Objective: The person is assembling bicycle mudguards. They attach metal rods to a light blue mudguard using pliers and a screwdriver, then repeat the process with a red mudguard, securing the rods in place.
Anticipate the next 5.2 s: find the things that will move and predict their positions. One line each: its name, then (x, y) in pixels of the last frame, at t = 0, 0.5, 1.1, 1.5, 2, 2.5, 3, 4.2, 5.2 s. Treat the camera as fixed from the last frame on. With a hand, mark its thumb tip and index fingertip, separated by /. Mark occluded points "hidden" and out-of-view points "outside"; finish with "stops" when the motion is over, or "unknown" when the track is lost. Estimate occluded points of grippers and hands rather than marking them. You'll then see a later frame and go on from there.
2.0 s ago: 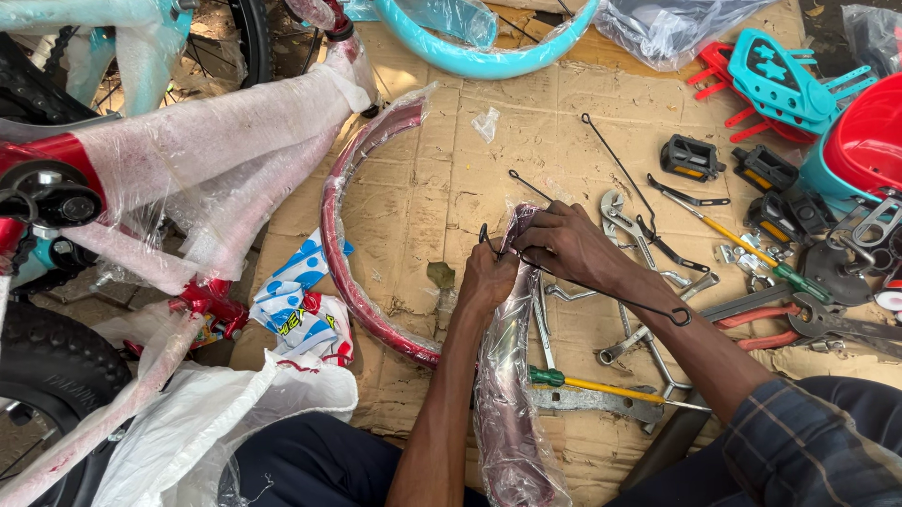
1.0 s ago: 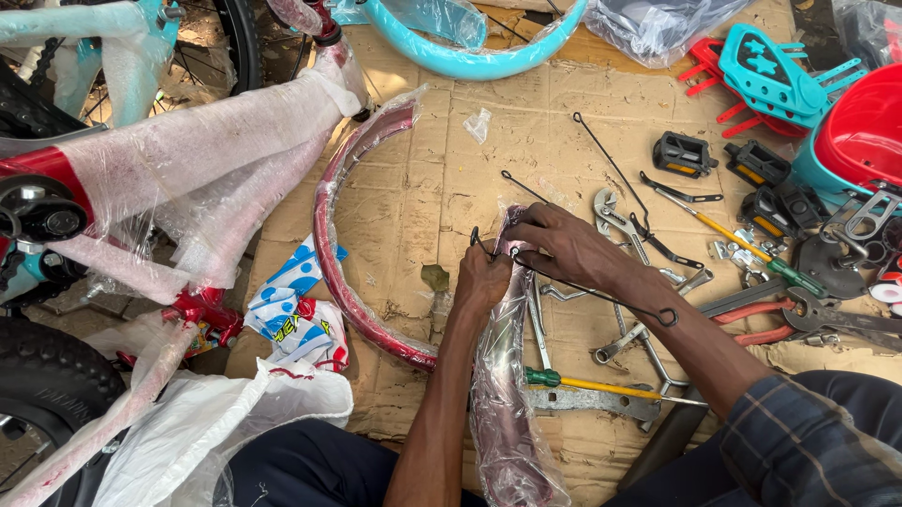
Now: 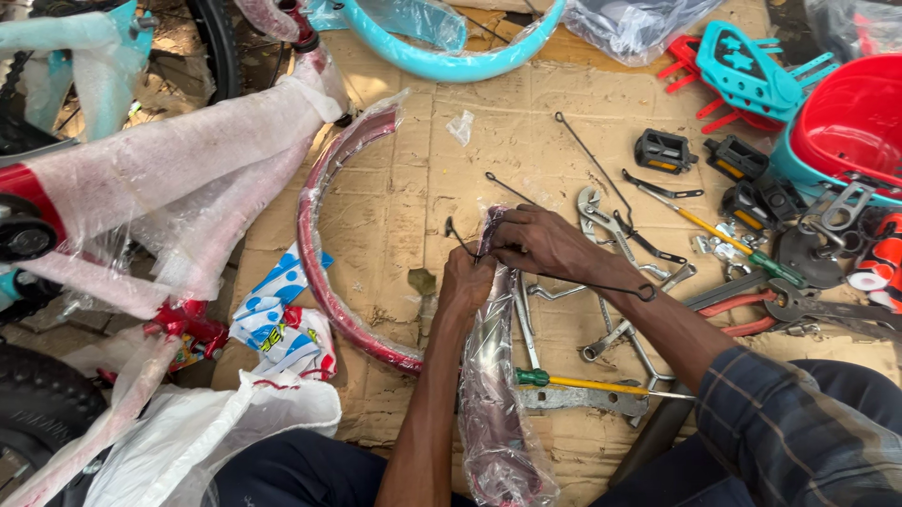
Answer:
short red mudguard in plastic wrap: (488, 361) (486, 359) (484, 320) (482, 282) (480, 311) (495, 305) (494, 317) (510, 308) (513, 322)
silver slip-joint pliers: (607, 234) (607, 234) (607, 234) (607, 234) (571, 243) (582, 366) (492, 293) (515, 279) (489, 302)
black V-shaped wire stay: (490, 255) (490, 257) (440, 216) (425, 197) (444, 201) (463, 198) (478, 201) (484, 202) (489, 210)
left hand: (493, 259)/(493, 264) (492, 260)/(484, 262) (429, 217)/(436, 220) (418, 201)/(426, 198) (442, 213)/(449, 211) (457, 208)/(465, 205) (472, 210)/(482, 210) (476, 211)/(474, 188) (482, 219)/(486, 213)
right hand: (498, 258)/(495, 246) (502, 257)/(497, 248) (576, 220)/(598, 184) (611, 262)/(629, 235) (557, 265)/(592, 243) (587, 371)/(580, 356) (525, 303)/(531, 248) (550, 292)/(547, 274) (542, 292)/(523, 298)

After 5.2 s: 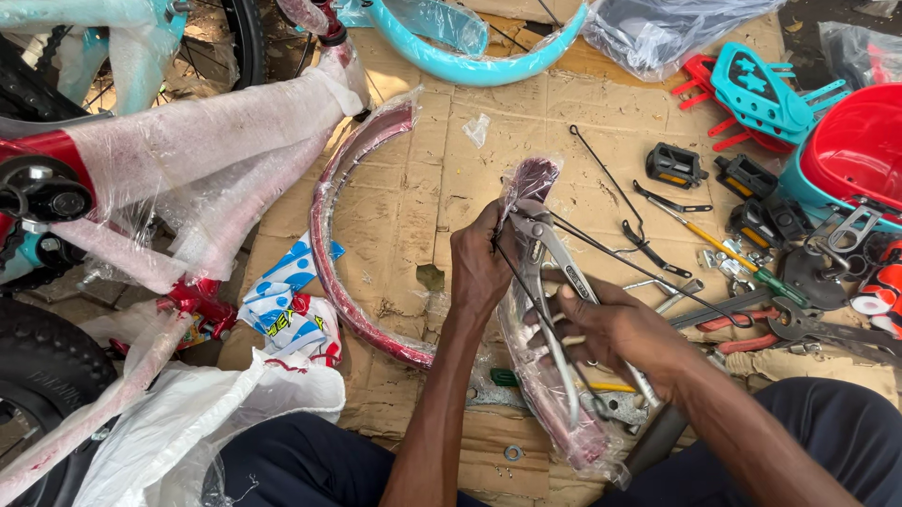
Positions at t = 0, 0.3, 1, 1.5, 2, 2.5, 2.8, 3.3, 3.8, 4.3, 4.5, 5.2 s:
silver slip-joint pliers: (564, 282) (568, 266) (562, 272) (563, 265) (557, 259) (555, 260) (559, 264) (563, 282) (560, 260) stops
left hand: (506, 218)/(509, 212) (511, 220)/(514, 212) (508, 220)/(521, 212) (510, 225)/(516, 219) (510, 219)/(517, 215) (513, 215)/(517, 222) (512, 218)/(514, 226) (511, 221)/(517, 220) (514, 218)/(517, 226) (517, 215)/(516, 236) (514, 216)/(517, 228) (511, 221)/(516, 220)
right hand: (563, 292)/(541, 298) (571, 291)/(568, 279) (568, 300)/(576, 307) (564, 295)/(567, 271) (590, 293)/(578, 238) (604, 295)/(590, 245) (574, 296)/(582, 294) (556, 296)/(549, 308) (601, 299)/(584, 248) (593, 295)/(583, 247) (589, 299)/(576, 255) (573, 301)/(576, 303)

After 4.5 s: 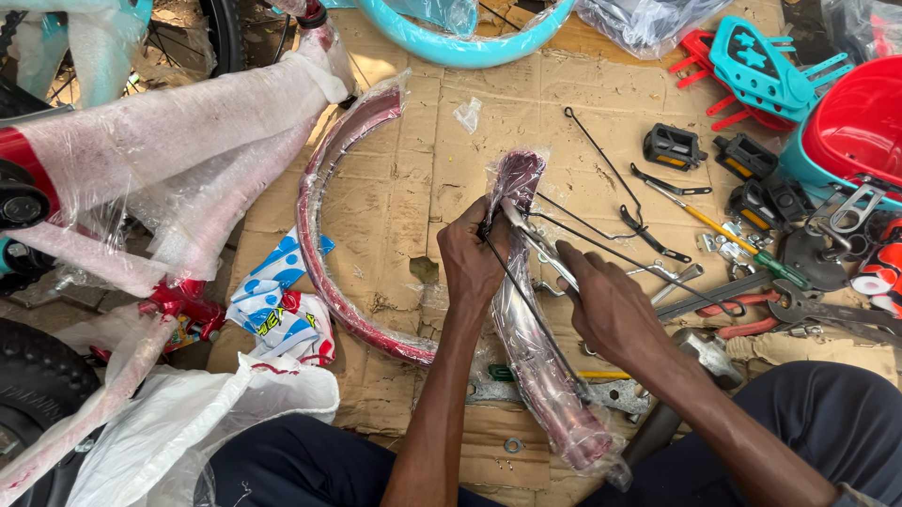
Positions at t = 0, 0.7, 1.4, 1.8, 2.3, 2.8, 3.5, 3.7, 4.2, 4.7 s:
short red mudguard in plastic wrap: (524, 318) (526, 322) (507, 300) (652, 236) (516, 59) (460, 29) stops
long red mudguard in plastic wrap: (307, 223) (307, 223) (307, 223) (307, 223) (307, 223) (307, 223) (432, 271) (455, 301) (491, 298) (434, 303)
silver slip-joint pliers: (547, 253) (545, 252) (594, 258) (746, 195) stops
black V-shaped wire stay: (499, 203) (500, 207) (432, 213) (489, 218) (609, 50) (519, 1) stops
left hand: (503, 205)/(506, 218) (500, 211)/(505, 209) (445, 217)/(442, 212) (495, 244)/(485, 236) (441, 208)/(436, 198) (405, 195)/(408, 187) (545, 306)/(513, 258) (568, 277)/(543, 253) (594, 288)/(522, 163) (515, 214)/(512, 248)
right hand: (581, 288)/(568, 243) (566, 291)/(569, 293) (590, 302)/(591, 287) (553, 322)/(572, 252) (523, 87)/(519, 42) (445, 132)/(442, 104) (612, 248)/(581, 232) (636, 171)/(669, 106) (586, 203)/(591, 177) (585, 199)/(572, 188)

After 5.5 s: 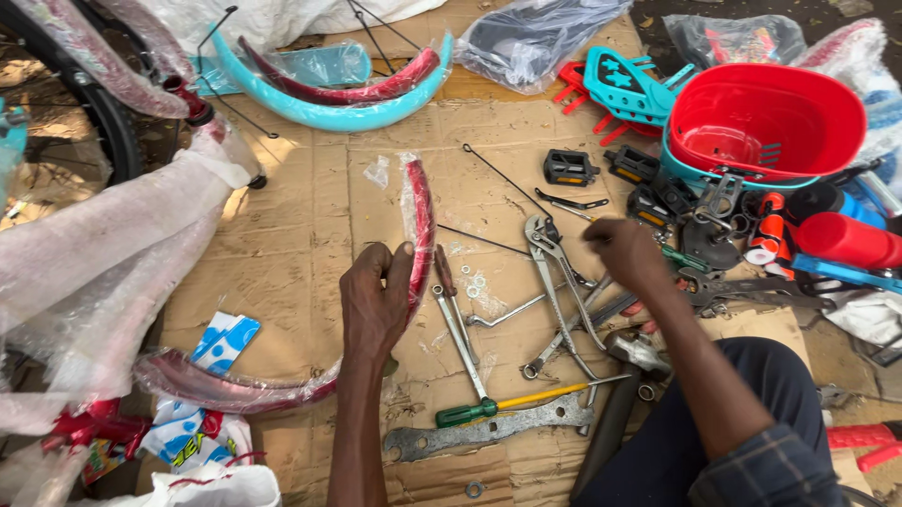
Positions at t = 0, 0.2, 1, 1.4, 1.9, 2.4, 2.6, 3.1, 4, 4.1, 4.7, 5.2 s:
long red mudguard in plastic wrap: (335, 377) (343, 372) (357, 372) stops
small silver bolt: hidden hidden (630, 225) (490, 277) (486, 281) (480, 281) hidden hidden (473, 266) (476, 264) hidden hidden
left hand: (406, 245)/(383, 281) (447, 267)/(403, 262) (463, 272)/(428, 258) (484, 287)/(485, 271) (479, 284)/(475, 281) (471, 283)/(466, 282) (473, 270)/(467, 279) (474, 267)/(467, 275) (464, 261)/(461, 272) (464, 261)/(461, 271) (466, 264)/(464, 269) (460, 305)/(432, 293)
right hand: (589, 246)/(585, 235) (672, 221)/(663, 214) (636, 212)/(631, 202) (503, 277)/(497, 276) (494, 273)/(487, 288) (485, 280)/(478, 275) (485, 274)/(470, 271) (486, 274)/(475, 273) (479, 267)/(471, 256) (480, 265)/(469, 255) (483, 264)/(469, 265) (496, 327)/(490, 325)

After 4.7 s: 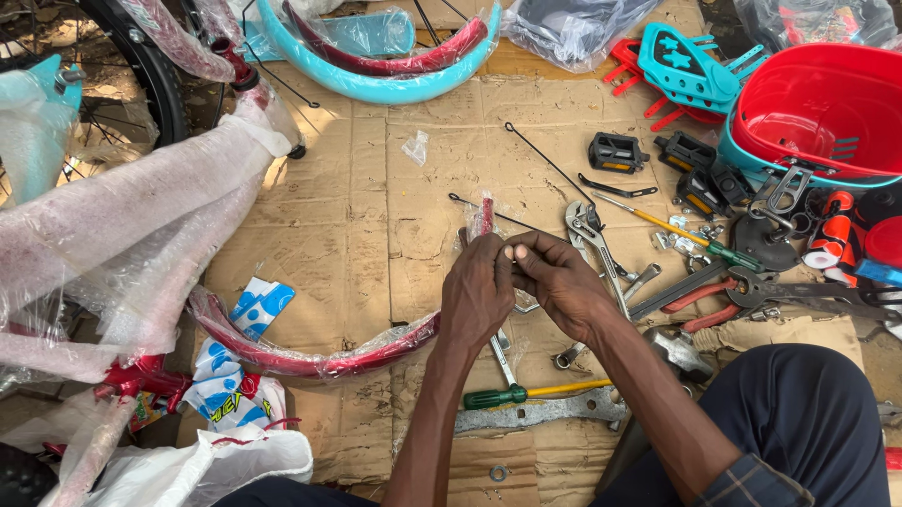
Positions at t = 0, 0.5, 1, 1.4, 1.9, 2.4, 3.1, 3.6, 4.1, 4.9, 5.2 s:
long red mudguard in plastic wrap: (395, 346) (391, 347) (383, 323) (432, 265) (446, 262) (404, 291) (393, 291) (393, 294) (395, 305) (390, 380) (409, 395)
left hand: (504, 249)/(501, 255) (494, 291)/(466, 277) (515, 241)/(505, 214) (464, 208)/(467, 184) (504, 274)/(477, 243) (459, 221)/(467, 224) (467, 241)/(462, 240) (475, 248)/(466, 249) (485, 252)/(475, 229) (558, 283)/(553, 269) (530, 287)/(494, 251)
right hand: (521, 250)/(507, 251) (529, 316)/(523, 313) (543, 227)/(542, 231) (449, 337)/(451, 257) (428, 321)/(434, 292) (440, 305)/(444, 274) (491, 218)/(492, 207) (489, 213)/(487, 203) (503, 210)/(503, 207) (587, 244)/(600, 262) (536, 244)/(538, 261)

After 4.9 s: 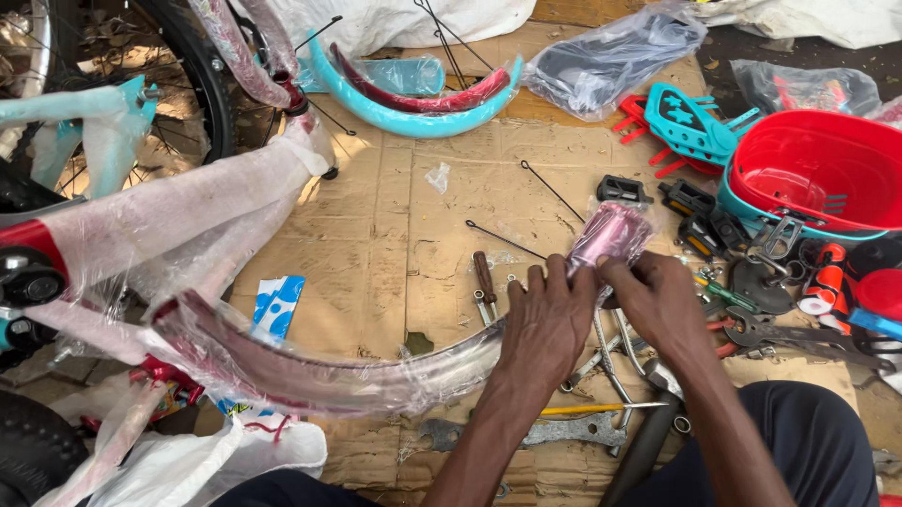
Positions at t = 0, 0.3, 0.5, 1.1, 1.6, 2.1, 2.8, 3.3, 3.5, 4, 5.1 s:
long red mudguard in plastic wrap: (416, 380) (430, 398) (431, 406) (423, 414) (402, 409) (391, 416) (382, 421) (384, 424) (383, 427) (385, 425) (390, 422)
black V-shaped wire stay: (558, 196) (558, 196) (558, 196) (558, 196) (558, 196) (558, 196) (558, 196) (558, 196) (562, 203) (656, 238) (520, 286)
left hand: (578, 299)/(574, 286) (551, 302)/(519, 267) (519, 282)/(501, 253) (516, 300)/(508, 297) (481, 297)/(484, 286) (498, 304)/(483, 289) (482, 307)/(475, 302) (484, 302)/(472, 305) (493, 300)/(471, 302) (498, 310)/(489, 305) (497, 311)/(483, 313)
right hand: (607, 263)/(618, 282) (557, 264)/(558, 281) (535, 265)/(532, 280) (527, 299)/(525, 310) (513, 293)/(497, 279) (502, 300)/(492, 284) (492, 291)/(494, 283) (503, 285)/(504, 274) (550, 264)/(556, 251) (643, 230)/(642, 227) (546, 270)/(539, 281)

